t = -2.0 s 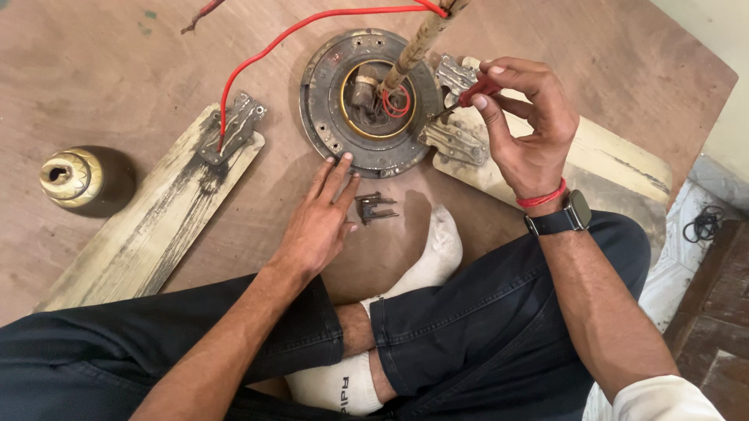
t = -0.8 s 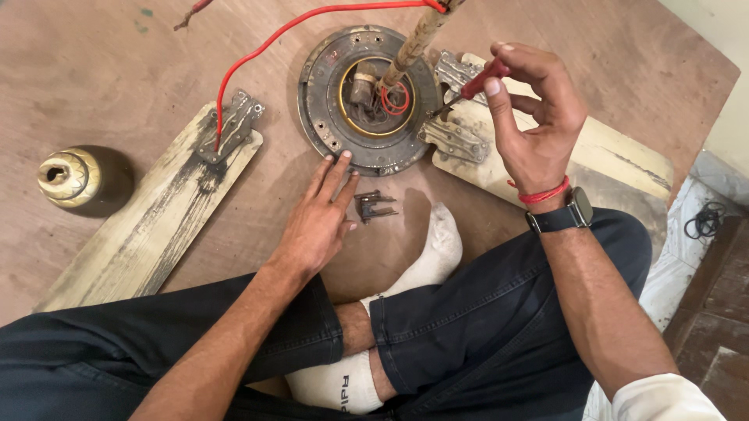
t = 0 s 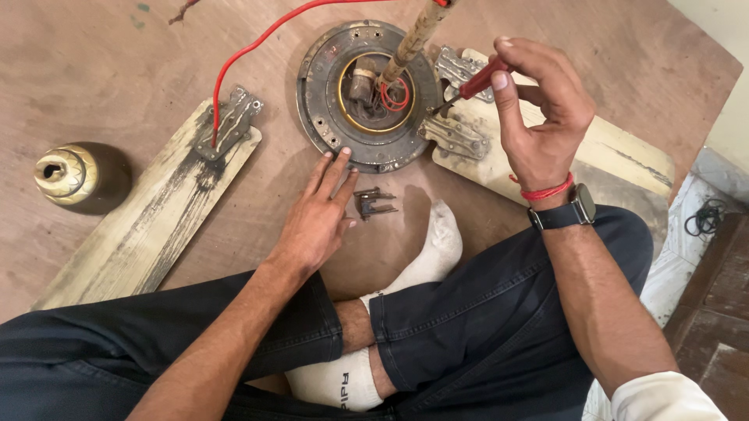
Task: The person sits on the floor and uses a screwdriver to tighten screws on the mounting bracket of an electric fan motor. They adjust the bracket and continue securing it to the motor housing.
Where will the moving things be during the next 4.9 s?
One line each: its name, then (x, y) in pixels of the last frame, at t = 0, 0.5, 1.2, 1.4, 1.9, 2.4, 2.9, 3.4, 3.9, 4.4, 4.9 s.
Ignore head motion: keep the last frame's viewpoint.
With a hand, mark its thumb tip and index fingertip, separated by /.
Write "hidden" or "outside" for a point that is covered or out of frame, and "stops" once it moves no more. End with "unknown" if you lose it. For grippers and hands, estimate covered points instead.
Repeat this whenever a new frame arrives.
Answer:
right hand: (497, 72)/(504, 49) (482, 80)/(502, 67) (493, 79)/(513, 61) (493, 78)/(515, 61) (495, 81)/(499, 58) (489, 86)/(502, 64) (493, 83)/(505, 68) stops

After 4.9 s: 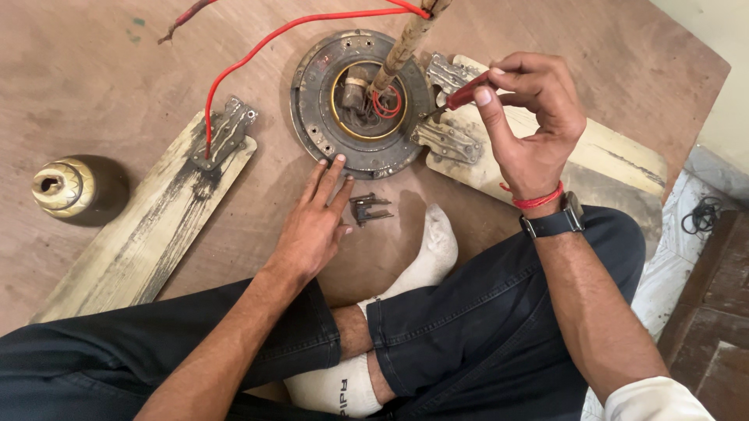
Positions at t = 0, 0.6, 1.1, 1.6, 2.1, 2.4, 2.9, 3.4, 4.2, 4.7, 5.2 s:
right hand: (482, 86)/(494, 79) (487, 87)/(496, 80) (488, 88)/(500, 76) (490, 88)/(507, 79) (487, 82)/(509, 84) (483, 80)/(512, 89) (481, 81)/(510, 88) stops

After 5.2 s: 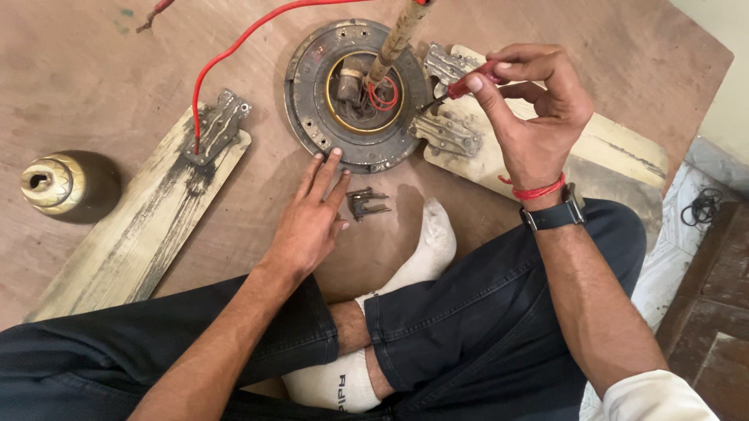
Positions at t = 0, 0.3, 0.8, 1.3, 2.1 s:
right hand: (474, 77)/(503, 78) (479, 77)/(501, 74) (474, 78)/(501, 79) (479, 72)/(499, 73) (478, 73)/(494, 58)

